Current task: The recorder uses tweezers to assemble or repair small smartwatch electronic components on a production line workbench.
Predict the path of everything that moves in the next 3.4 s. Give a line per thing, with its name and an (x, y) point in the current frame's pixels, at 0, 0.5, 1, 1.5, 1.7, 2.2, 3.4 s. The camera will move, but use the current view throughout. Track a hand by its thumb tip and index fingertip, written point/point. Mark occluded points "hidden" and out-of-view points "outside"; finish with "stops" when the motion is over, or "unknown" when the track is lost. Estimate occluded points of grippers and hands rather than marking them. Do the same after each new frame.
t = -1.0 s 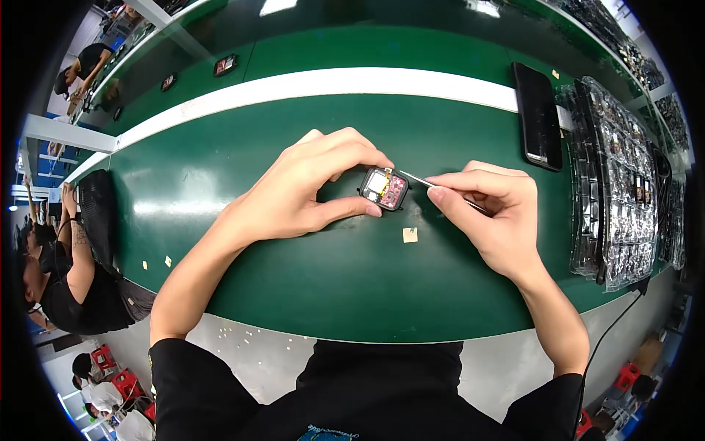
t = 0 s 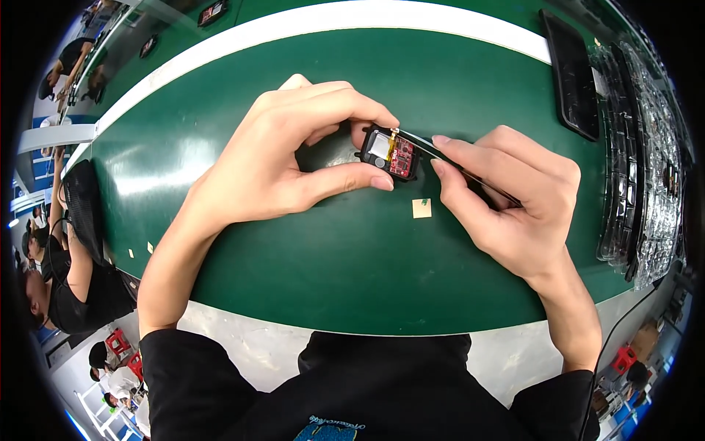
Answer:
open black smartwatch case with red circuit board: (390, 152) (382, 158) (384, 161) (386, 164) (384, 163) (387, 160) outside
metal tweezers: (454, 164) (455, 165) (455, 169) (455, 171) (453, 172) (468, 149) hidden
left hand: (368, 189)/(390, 123) (358, 198)/(386, 131) (362, 200)/(389, 138) (368, 198)/(389, 144) (369, 200)/(389, 141) (366, 196)/(398, 132) outside
right hand: (451, 167)/(448, 145) (447, 168)/(438, 147) (448, 170)/(439, 153) (448, 171)/(437, 154) (445, 173)/(435, 156) (457, 158)/(455, 145) unknown

